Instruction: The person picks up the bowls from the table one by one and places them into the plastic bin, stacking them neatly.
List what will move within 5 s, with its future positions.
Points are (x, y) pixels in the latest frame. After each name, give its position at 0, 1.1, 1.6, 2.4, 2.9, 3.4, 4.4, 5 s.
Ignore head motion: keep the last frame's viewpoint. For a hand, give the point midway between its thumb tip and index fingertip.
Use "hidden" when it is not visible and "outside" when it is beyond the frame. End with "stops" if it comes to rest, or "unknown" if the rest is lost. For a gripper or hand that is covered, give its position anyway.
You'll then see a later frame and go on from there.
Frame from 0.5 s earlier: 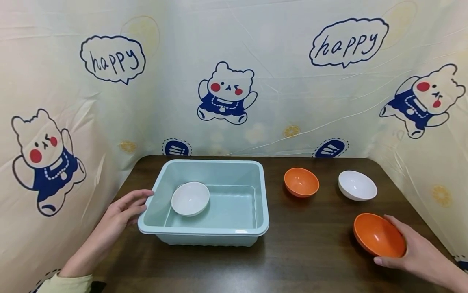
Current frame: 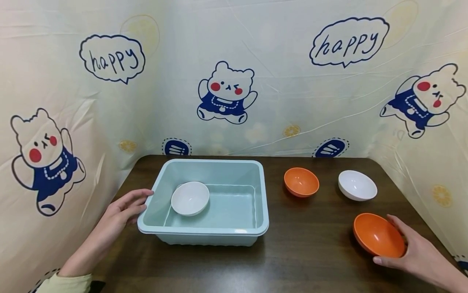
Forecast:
orange plastic bowl: (379, 236) (365, 229) (359, 222) (346, 215) (334, 207) (326, 194) (298, 183) (283, 178)
right hand: (376, 235) (363, 226) (356, 220) (342, 213) (330, 206) (320, 193) (292, 182) (277, 177)

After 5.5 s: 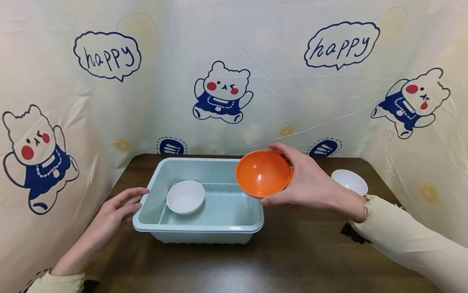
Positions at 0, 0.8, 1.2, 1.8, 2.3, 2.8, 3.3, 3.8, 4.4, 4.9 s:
orange plastic bowl: (263, 174) (234, 171) (219, 170) (202, 168) (192, 169) (184, 168) (177, 171) (177, 176) (177, 181) (179, 187)
right hand: (258, 173) (228, 169) (213, 167) (196, 165) (186, 167) (178, 165) (172, 168) (171, 173) (172, 179) (173, 184)

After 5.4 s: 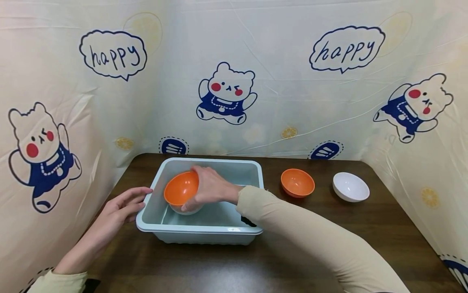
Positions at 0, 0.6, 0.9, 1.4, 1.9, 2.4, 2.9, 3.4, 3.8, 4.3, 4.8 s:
right hand: (178, 187) (180, 191) (179, 194) (178, 196) (179, 198) (180, 200) (180, 199) (180, 200) (182, 200) stops

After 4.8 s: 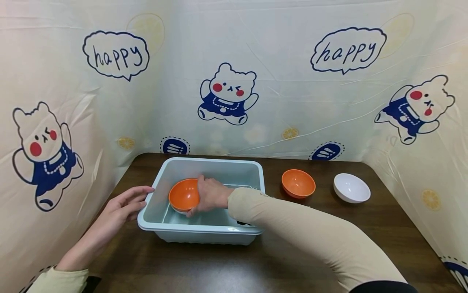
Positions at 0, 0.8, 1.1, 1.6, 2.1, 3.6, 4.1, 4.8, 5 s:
right hand: (185, 199) (183, 196) (185, 197) (197, 191) (207, 188) (269, 199) (282, 205) (292, 202) (294, 198)

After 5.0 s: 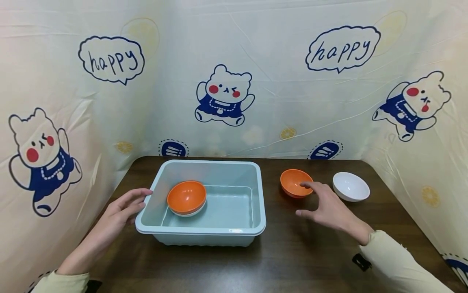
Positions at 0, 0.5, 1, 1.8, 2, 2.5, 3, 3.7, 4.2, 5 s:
orange plastic bowl: (296, 183) (296, 183) (298, 184) (299, 184) (300, 184) (300, 184) (299, 185) (300, 185) (301, 190) (302, 199)
right hand: (293, 198) (293, 188) (291, 183) unknown

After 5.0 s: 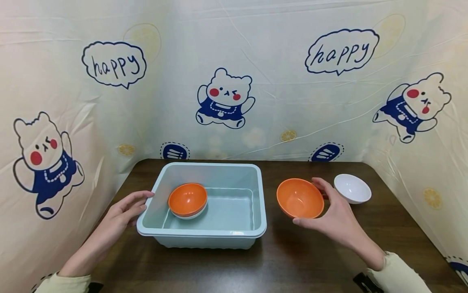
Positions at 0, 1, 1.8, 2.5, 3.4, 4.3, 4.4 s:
orange plastic bowl: (301, 199) (305, 199) (302, 193) (290, 186) (272, 182) (246, 180) (242, 180)
right hand: (297, 198) (301, 199) (298, 192) (286, 185) (268, 181) (241, 179) (237, 179)

